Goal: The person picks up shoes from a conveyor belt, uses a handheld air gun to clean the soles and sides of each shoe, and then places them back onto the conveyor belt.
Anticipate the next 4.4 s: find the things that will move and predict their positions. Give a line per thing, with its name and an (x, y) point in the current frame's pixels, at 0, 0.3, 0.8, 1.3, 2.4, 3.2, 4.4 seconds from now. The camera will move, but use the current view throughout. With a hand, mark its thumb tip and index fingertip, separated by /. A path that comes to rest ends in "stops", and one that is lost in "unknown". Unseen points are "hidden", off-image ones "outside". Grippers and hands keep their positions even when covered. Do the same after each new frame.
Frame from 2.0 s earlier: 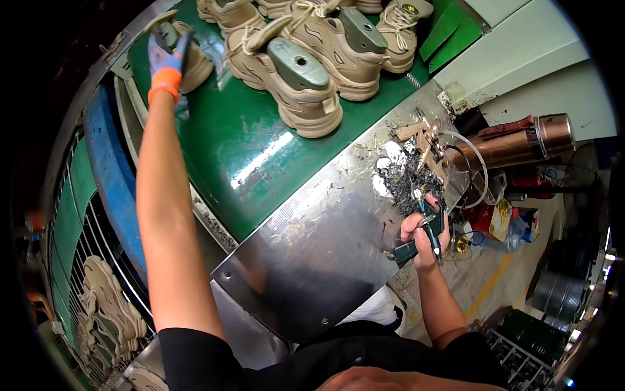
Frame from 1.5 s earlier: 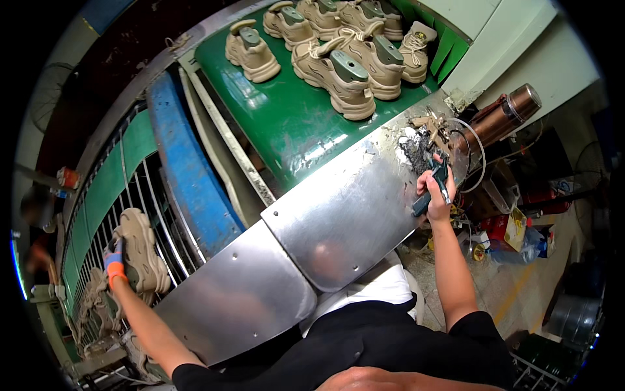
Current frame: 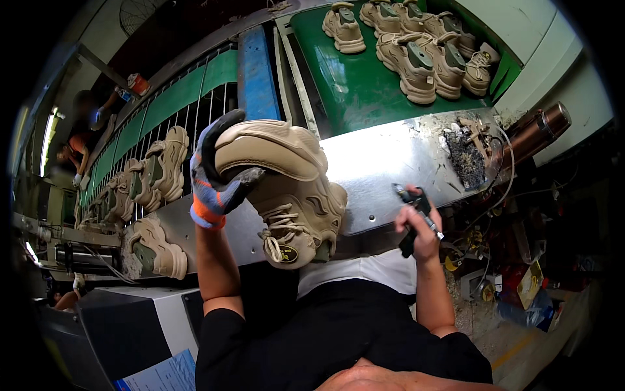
dark green air gun: (418, 208) (362, 185) (358, 192) (351, 229) (306, 228) (356, 233) (461, 179)
beige sneaker: (288, 188) (292, 180) (282, 167) (278, 175) (256, 217) (268, 217) (268, 219)
left hand: (256, 174)/(232, 114) (283, 170)/(259, 101) (257, 144)/(249, 91) (216, 135)/(226, 105) (245, 266)/(271, 264) (288, 239)/(327, 245) (228, 267)/(209, 233)
right hand: (410, 210)/(408, 188) (344, 198)/(328, 148) (346, 201)/(338, 167) (341, 234)/(333, 209) (296, 235)/(289, 220) (346, 243)/(334, 226) (454, 170)/(458, 158)

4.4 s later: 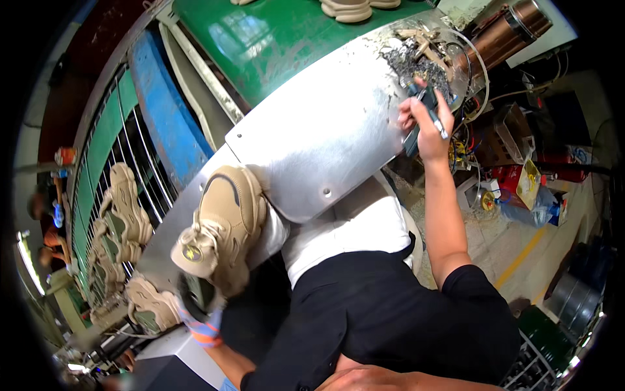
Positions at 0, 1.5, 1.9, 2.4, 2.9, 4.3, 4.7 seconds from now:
dark green air gun: (426, 108) (343, 53) (308, 2) outside (364, 33) (436, 135) (388, 182)
beige sneaker: (225, 230) (254, 8) (261, 1) stops
beige sneaker: (127, 203) (127, 203) (127, 203) (127, 203) (127, 203) (192, 209) (190, 244)
left hand: (213, 295)/(179, 274) outside (254, 70)/(243, 48) (257, 67)/(245, 46) (254, 63)/(242, 45) (273, 190)/(269, 143) (143, 274)/(82, 231)
right hand: (415, 99)/(415, 82) (342, 60)/(320, 24) (309, 4)/outside (312, 0)/outside (355, 39)/(348, 17) (427, 131)/(429, 110) (380, 195)/(371, 158)

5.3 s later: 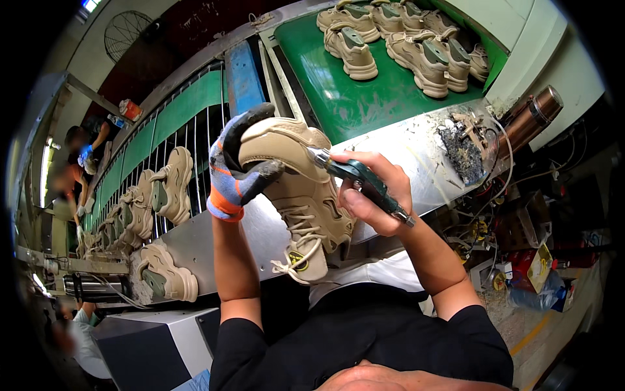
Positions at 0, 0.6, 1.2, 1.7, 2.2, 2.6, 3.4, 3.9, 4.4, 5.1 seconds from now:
dark green air gun: (361, 179) (363, 230) (331, 222) (328, 228) (376, 242) (391, 237) (449, 170) (443, 174) (443, 174) (448, 172)
beige sneaker: (298, 191) (281, 196) (252, 233) (275, 224) (294, 212) (305, 213) (294, 221) (364, 90) (372, 66) (372, 66)
beige sneaker: (176, 184) (176, 184) (176, 184) (176, 184) (176, 184) (176, 184) (176, 184) (176, 184) (176, 184) (247, 199)
left hand: (279, 168)/(260, 108) (211, 154)/(220, 119) (214, 270)/(222, 261) (266, 275)/(293, 271) (313, 245)/(350, 253) (340, 215)/(384, 230) (269, 275)/(248, 245) (371, 82)/(357, 62) (281, 106)/(267, 87) (240, 231)/(246, 223)
right hand: (350, 193)/(336, 154) (354, 239)/(344, 217) (321, 228)/(317, 213) (319, 236)/(313, 222) (367, 250)/(358, 235) (378, 245)/(378, 228) (442, 169)/(441, 153) (437, 173)/(434, 159) (438, 173)/(438, 157) (443, 167)/(443, 152)

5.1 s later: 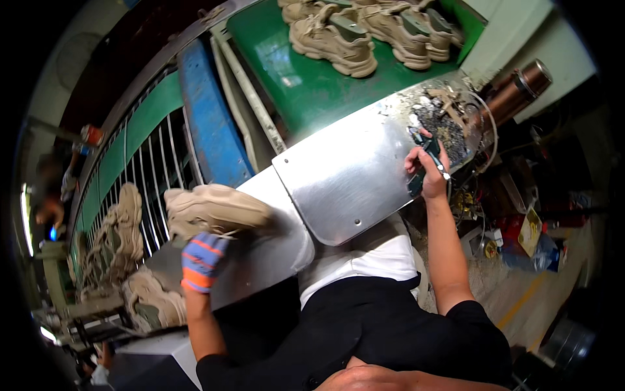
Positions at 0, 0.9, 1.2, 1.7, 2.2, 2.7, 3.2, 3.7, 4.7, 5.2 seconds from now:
dark green air gun: (428, 154) (427, 171) (375, 212) (303, 183) (324, 217) (324, 214) (296, 224) (299, 228) (296, 192) (343, 240)
beige sneaker: (217, 212) (240, 248) (251, 237) (237, 213) (234, 204) (225, 219) (225, 248) (249, 238) (257, 225) (263, 223)
left hand: (217, 247)/(221, 238) (226, 244)/(155, 205) (237, 240)/(178, 170) (205, 194)/(175, 136) (172, 188)/(163, 131) (150, 212)/(166, 181) (201, 296)/(208, 282) (248, 291)/(274, 282) (263, 278)/(295, 274) (272, 272)/(306, 268)
right hand: (422, 149)/(421, 132) (432, 147)/(423, 144) (370, 227)/(357, 186) (292, 202)/(271, 163) (314, 229)/(300, 204) (319, 226)/(302, 208) (286, 232)/(283, 213) (289, 238)/(285, 218) (291, 206)/(277, 191) (338, 251)/(322, 235)

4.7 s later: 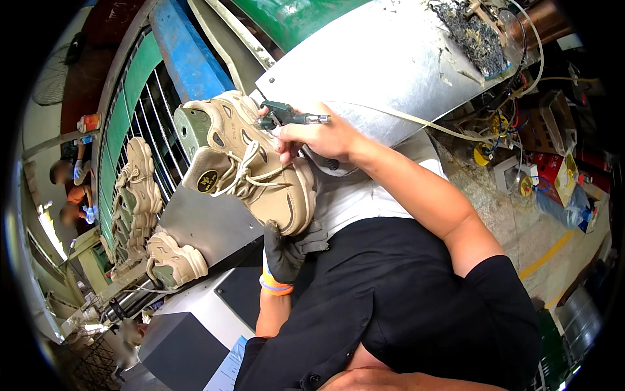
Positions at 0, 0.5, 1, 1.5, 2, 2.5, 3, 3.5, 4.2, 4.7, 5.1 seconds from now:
dark green air gun: (285, 115) (350, 171) (386, 156) (369, 138) (472, 68) (472, 67) (478, 75) (476, 66) (472, 61) (473, 61) (449, 95)
beige sneaker: (249, 161) (253, 159) (266, 155) (245, 155) (269, 150) outside outside outside stops
beige sneaker: (142, 177) (142, 177) (142, 177) (142, 177) (142, 177) (142, 177) (142, 177) (149, 171) (211, 162) (222, 157) (216, 184)
left hand: (263, 222)/(303, 211) (271, 214)/(314, 204) (307, 158)/(372, 158) (311, 121)/(356, 120) (262, 235)/(228, 209) outside outside (137, 161)/(119, 156) (226, 205)/(207, 188) (231, 161)/(172, 128) (195, 208)/(111, 142)
right hand: (279, 133)/(264, 118) (343, 186)/(323, 166) (373, 172)/(357, 143) (363, 152)/(354, 124) (464, 60)/(463, 41) (462, 62)/(461, 42) (468, 74)/(472, 55) (466, 58)/(467, 39) (462, 55)/(463, 34) (471, 47)/(475, 32) (447, 93)/(432, 81)

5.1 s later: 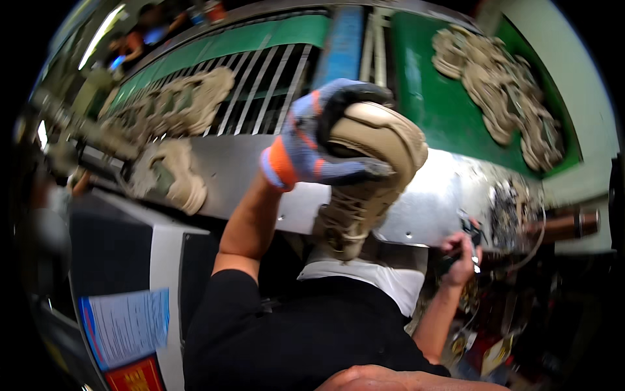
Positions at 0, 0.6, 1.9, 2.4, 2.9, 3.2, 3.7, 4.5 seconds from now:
dark green air gun: (470, 238) (434, 167) (374, 199) (362, 203) (371, 221) (399, 242) (417, 241) (492, 203)
beige sneaker: (369, 176) (378, 149) (288, 155) (287, 195) (313, 179) (327, 181) (344, 183) (334, 180)
left hand: (370, 176)/(374, 88) (378, 117)/(378, 64) (226, 137)/(245, 128) (258, 235)/(275, 236) (294, 220)/(319, 232) (329, 218)/(355, 240) (378, 198)/(409, 228) (278, 205)/(272, 160)
right hand: (470, 236)/(466, 225) (417, 171)/(429, 127) (366, 200)/(367, 181) (352, 202)/(361, 184) (359, 223)/(356, 207) (387, 244)/(384, 228) (405, 243)/(410, 226) (489, 209)/(500, 191)

